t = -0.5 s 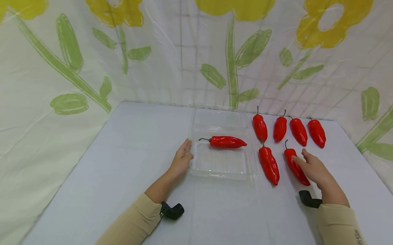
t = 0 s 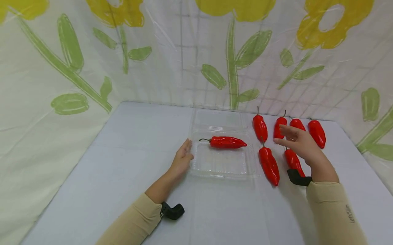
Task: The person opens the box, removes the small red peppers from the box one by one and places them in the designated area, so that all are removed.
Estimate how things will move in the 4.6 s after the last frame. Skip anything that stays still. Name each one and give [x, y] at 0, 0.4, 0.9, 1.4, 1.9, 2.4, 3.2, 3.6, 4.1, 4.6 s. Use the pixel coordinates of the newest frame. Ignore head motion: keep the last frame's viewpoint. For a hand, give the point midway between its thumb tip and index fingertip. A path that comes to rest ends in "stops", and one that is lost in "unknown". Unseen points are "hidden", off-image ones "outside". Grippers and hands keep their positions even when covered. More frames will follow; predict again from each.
small red pepper: [228, 142] [228, 142] [228, 142] [228, 142] [226, 147] [225, 150] [230, 144] [244, 146] [267, 149] [293, 153]
right hand: [275, 133] [253, 127] [229, 133] [222, 135] [221, 145] [217, 148] [223, 142] [238, 142] [264, 144] [290, 147]

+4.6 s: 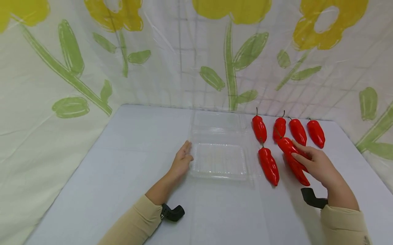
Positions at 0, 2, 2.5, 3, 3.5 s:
small red pepper: [292, 153] [320, 170] [320, 171] [320, 171] hidden
right hand: [289, 147] [318, 164] unknown

